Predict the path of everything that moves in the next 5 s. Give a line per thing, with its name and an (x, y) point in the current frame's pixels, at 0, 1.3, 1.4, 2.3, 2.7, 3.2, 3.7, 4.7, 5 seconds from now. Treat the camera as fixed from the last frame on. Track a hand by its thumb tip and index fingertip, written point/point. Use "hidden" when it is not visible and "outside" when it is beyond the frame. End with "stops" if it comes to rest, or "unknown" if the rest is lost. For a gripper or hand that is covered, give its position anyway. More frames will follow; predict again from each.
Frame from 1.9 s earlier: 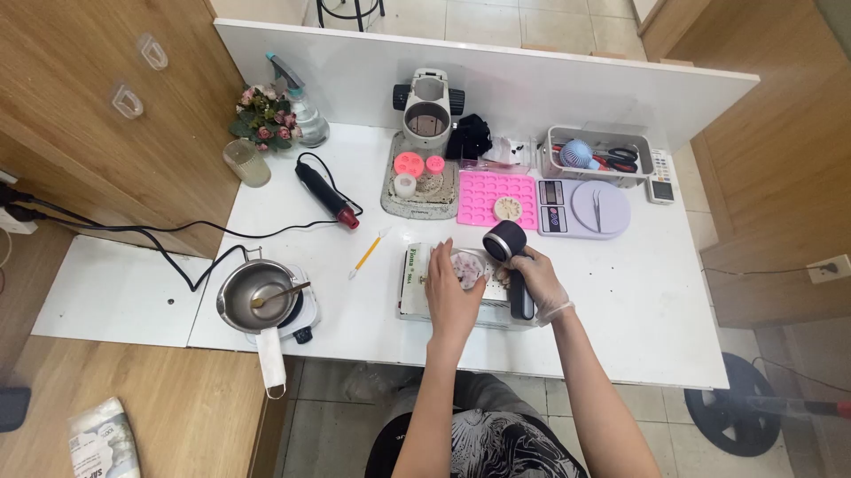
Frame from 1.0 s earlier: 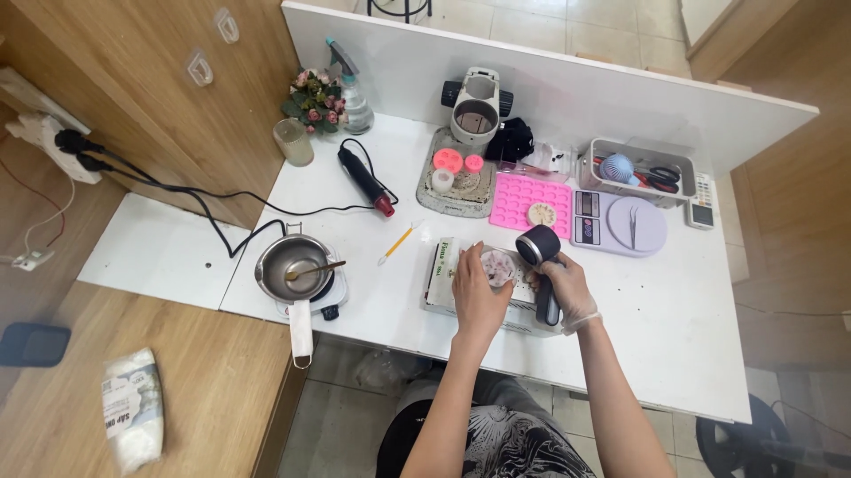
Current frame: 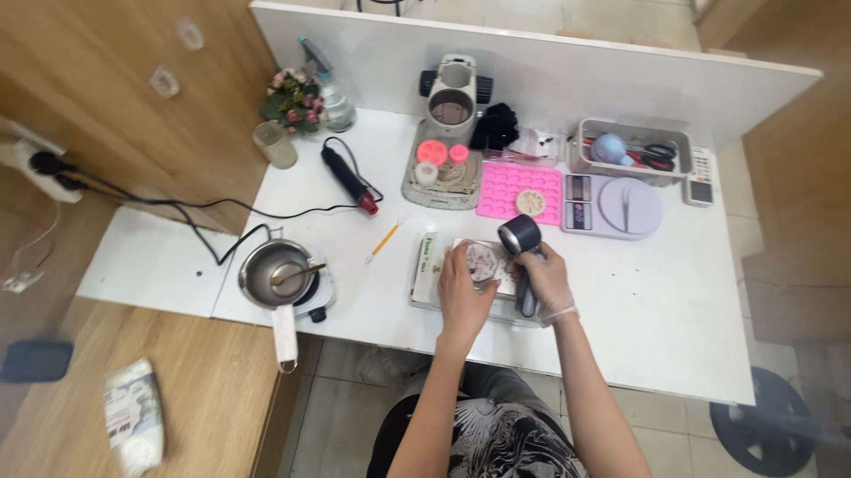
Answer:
glass candle jar with purple petals: (480, 263) (482, 269) (482, 269) (496, 254) stops
left hand: (498, 283)/(464, 242) (491, 270)/(462, 243) (487, 266)/(467, 244) (511, 279)/(477, 226) (512, 284)/(476, 230) (509, 278)/(478, 237) (510, 279)/(476, 236) stops

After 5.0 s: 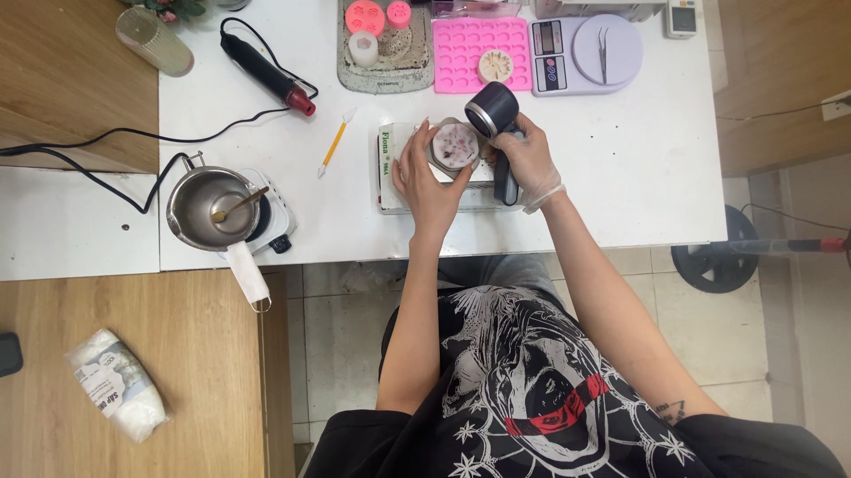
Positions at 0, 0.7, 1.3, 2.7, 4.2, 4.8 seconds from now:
left hand: (476, 166)/(423, 122) (478, 167)/(425, 123) (480, 168)/(423, 124) (479, 173)/(426, 111) (477, 165)/(411, 134) (478, 168)/(416, 136)

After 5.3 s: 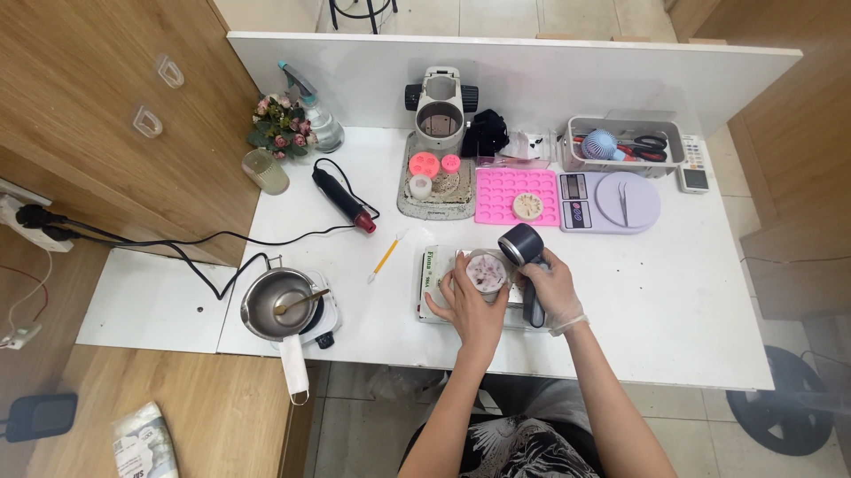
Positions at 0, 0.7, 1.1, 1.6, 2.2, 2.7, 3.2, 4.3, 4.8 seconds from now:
left hand: (509, 291)/(459, 257) (495, 310)/(474, 246) (498, 302)/(469, 245) (499, 299)/(473, 252) (499, 298)/(462, 245) stops

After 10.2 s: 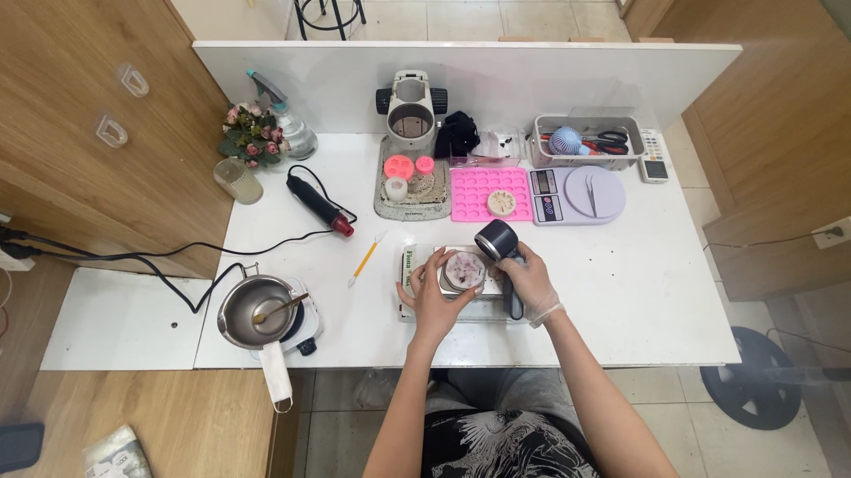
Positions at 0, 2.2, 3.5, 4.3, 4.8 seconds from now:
left hand: (480, 294)/(442, 251) (442, 2)/outside unknown

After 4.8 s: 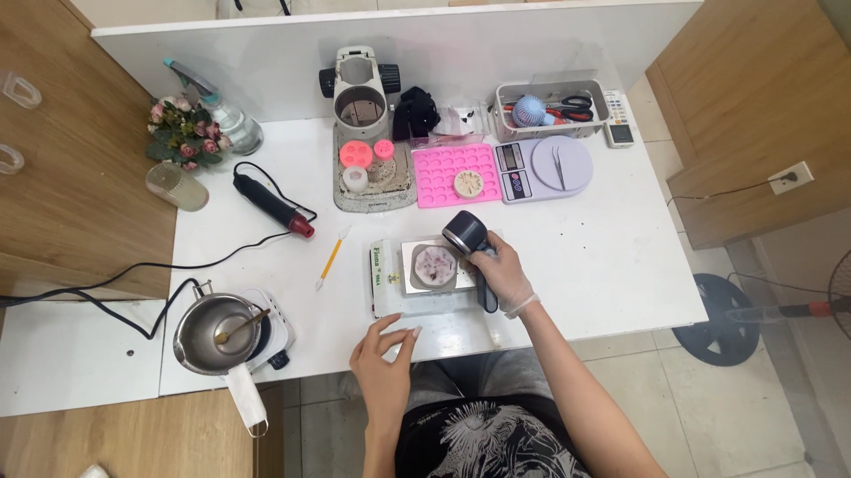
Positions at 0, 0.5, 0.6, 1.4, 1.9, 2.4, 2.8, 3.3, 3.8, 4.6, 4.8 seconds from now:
left hand: (413, 334)/(400, 319) (405, 316)/(372, 293) (398, 315)/(359, 292) (395, 327)/(354, 301) (408, 321)/(369, 295) (419, 319)/(381, 291) (415, 323)/(379, 297) (422, 329)/(379, 299) (406, 331)/(377, 309) (385, 265)/(337, 242) (441, 280)/(397, 240)

